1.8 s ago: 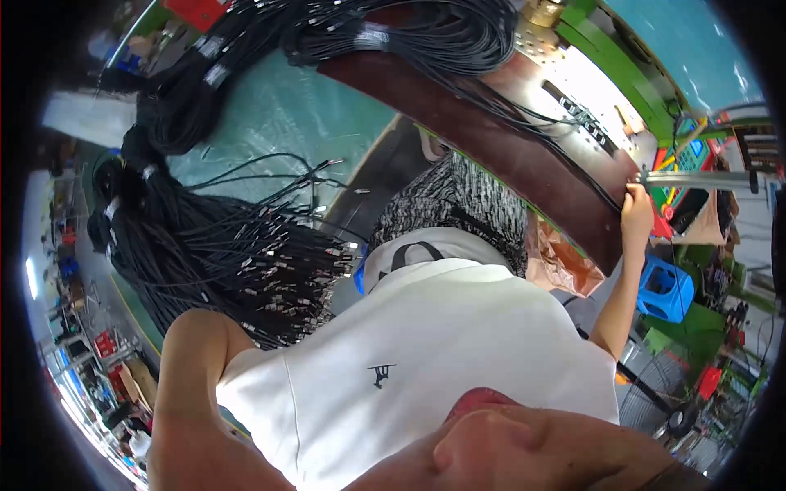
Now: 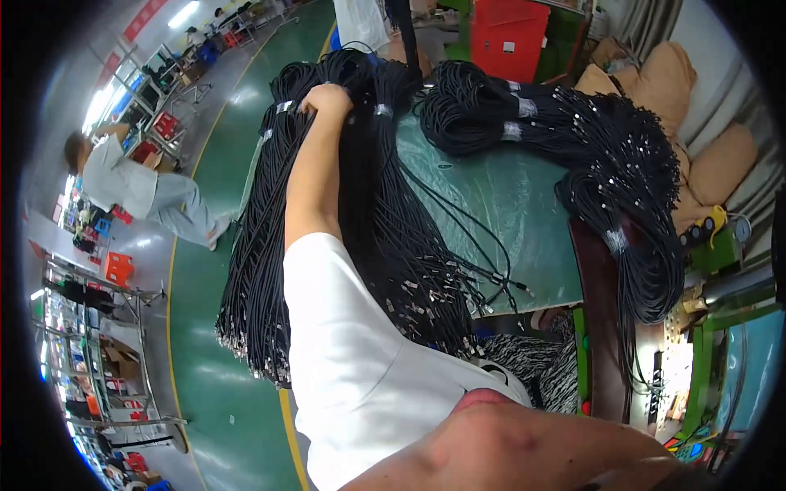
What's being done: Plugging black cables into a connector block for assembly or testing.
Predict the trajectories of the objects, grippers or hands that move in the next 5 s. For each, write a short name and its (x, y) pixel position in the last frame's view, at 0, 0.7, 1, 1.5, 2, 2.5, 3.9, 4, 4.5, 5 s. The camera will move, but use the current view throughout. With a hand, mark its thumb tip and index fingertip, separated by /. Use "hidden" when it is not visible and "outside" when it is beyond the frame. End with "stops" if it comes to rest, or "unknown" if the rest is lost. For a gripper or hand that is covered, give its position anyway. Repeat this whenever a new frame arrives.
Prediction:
long black cable bundle: (350, 203) (377, 150) (681, 115) (747, 381) (627, 416) (622, 399) (673, 392) (686, 399) (684, 410) (658, 399)
right hand: (620, 480)/(624, 478) (681, 365)/(685, 350) unknown

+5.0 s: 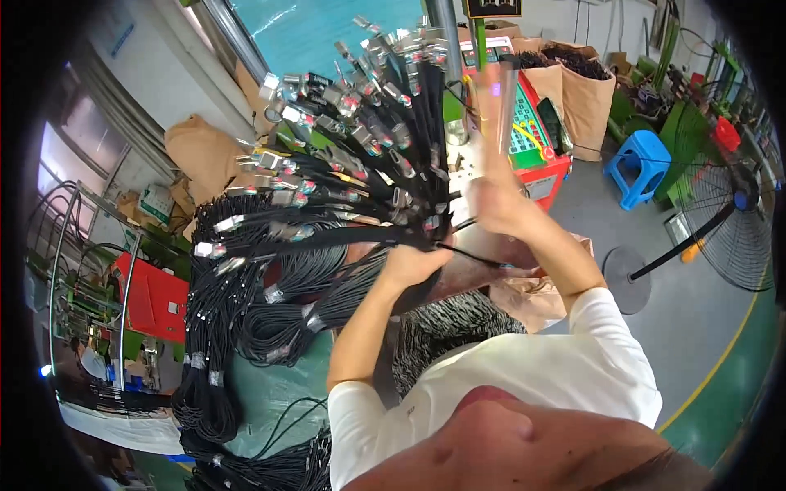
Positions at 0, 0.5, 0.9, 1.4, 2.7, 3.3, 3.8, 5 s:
long black cable bundle: (411, 227) (400, 227) (424, 244) (409, 282) (415, 302) (396, 302) stops
metal connector block: hidden hidden hidden (419, 198) (419, 198) (422, 190) (428, 195) (400, 200)
few black cables with bare plugs: hidden hidden hidden hidden hidden hidden (426, 238) (464, 215)
left hand: (452, 243)/(449, 223) (460, 259)/(459, 240) (470, 261)/(464, 252) (482, 267)/(481, 219) (343, 302)/(322, 268) (404, 236)/(402, 231) (424, 223)/(430, 204) (464, 217)/(479, 236)
right hand: (456, 189)/(474, 86) (413, 247)/(429, 133) (540, 201)/(542, 129) (493, 273)/(477, 224) (483, 267)/(457, 226) (443, 206)/(440, 180) (440, 193)/(440, 187) (484, 197)/(482, 191)

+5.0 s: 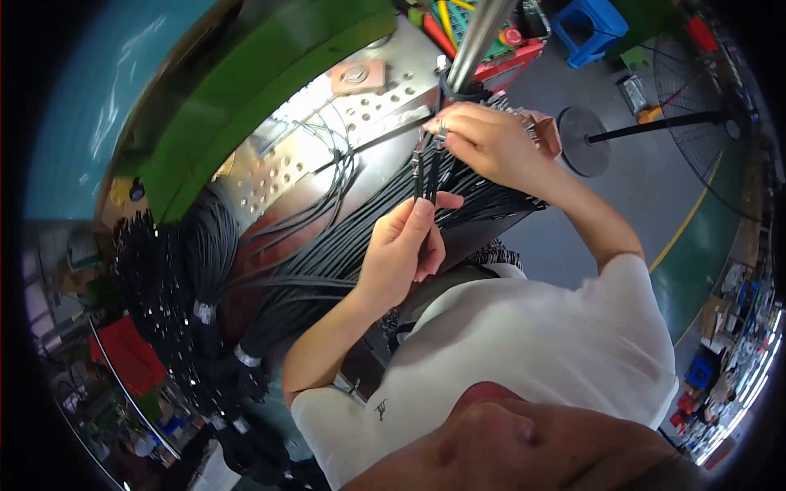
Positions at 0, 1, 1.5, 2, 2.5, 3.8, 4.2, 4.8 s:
metal connector block: (292, 117) (292, 117) (292, 117) (292, 117) (292, 117) (292, 117) (282, 126) (279, 130)
few black cables with bare plugs: (424, 184) (371, 238) (366, 238) (374, 237) (383, 230) (418, 208) (417, 216) (417, 216)
few black cables with molded plugs: (341, 172) (341, 172) (341, 172) (341, 172) (341, 172) (341, 172) (346, 163) (301, 180)
left hand: (430, 203)/(456, 217) (347, 243)/(377, 234) (338, 239)/(368, 233) (346, 238)/(380, 237) (358, 235)/(399, 223) (343, 207)/(375, 204) (309, 110)/(329, 103) (313, 184)/(330, 209)
right hand: (445, 142)/(440, 129) (372, 184)/(362, 176) (377, 198)/(362, 194) (390, 202)/(369, 200) (391, 181)/(377, 175) (416, 149)/(408, 144) (371, 90)/(370, 85) (314, 130)/(311, 115)

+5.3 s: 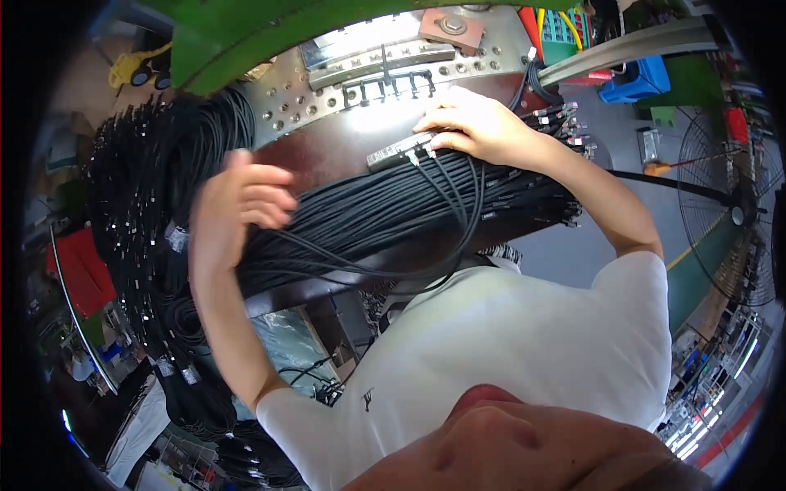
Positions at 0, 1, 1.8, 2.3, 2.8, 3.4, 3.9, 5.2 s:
metal connector block: (420, 145) (370, 49) (379, 67) (366, 47) (379, 67) hidden hidden hidden
metal connector block: (362, 41) hidden hidden hidden hidden hidden hidden (441, 66)
few black cables with bare plugs: (461, 203) (369, 117) (369, 130) (367, 115) (363, 134) stops
left hand: (242, 164)/(277, 186) (323, 44)/(333, 26) (324, 55)/(304, 46) (344, 41)/(318, 22) (349, 305)/(342, 295) (338, 282)/(327, 262) (399, 311)/(415, 283) (482, 191)/(497, 210)
right hand: (431, 136)/(421, 118) (404, 40)/(398, 34) (433, 50)/(430, 42) (417, 43)/(415, 31) (547, 217)/(548, 197) (523, 216)/(519, 202) (606, 140)/(603, 129) (453, 83)/(441, 71)

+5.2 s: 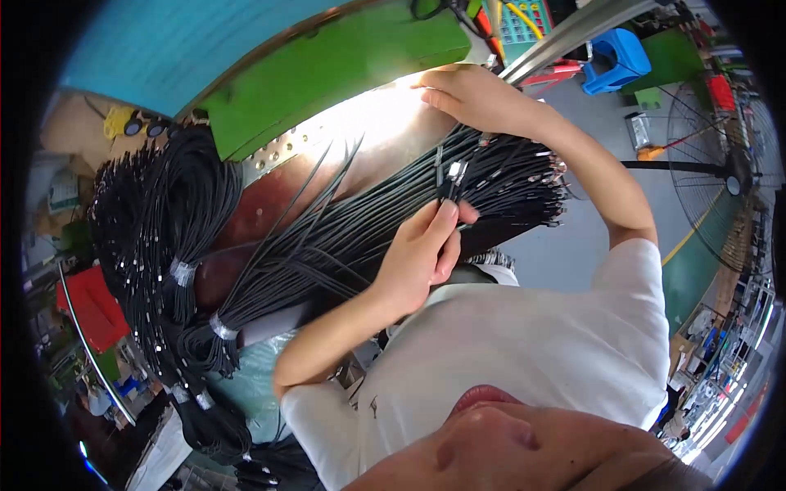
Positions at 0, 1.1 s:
metal connector block: (399, 88) (376, 173)
few black cables with metal plugs: (448, 196) (357, 217)
left hand: (452, 203)/(471, 219) (349, 221)/(376, 214)
right hand: (415, 102)/(404, 92) (387, 173)/(384, 164)

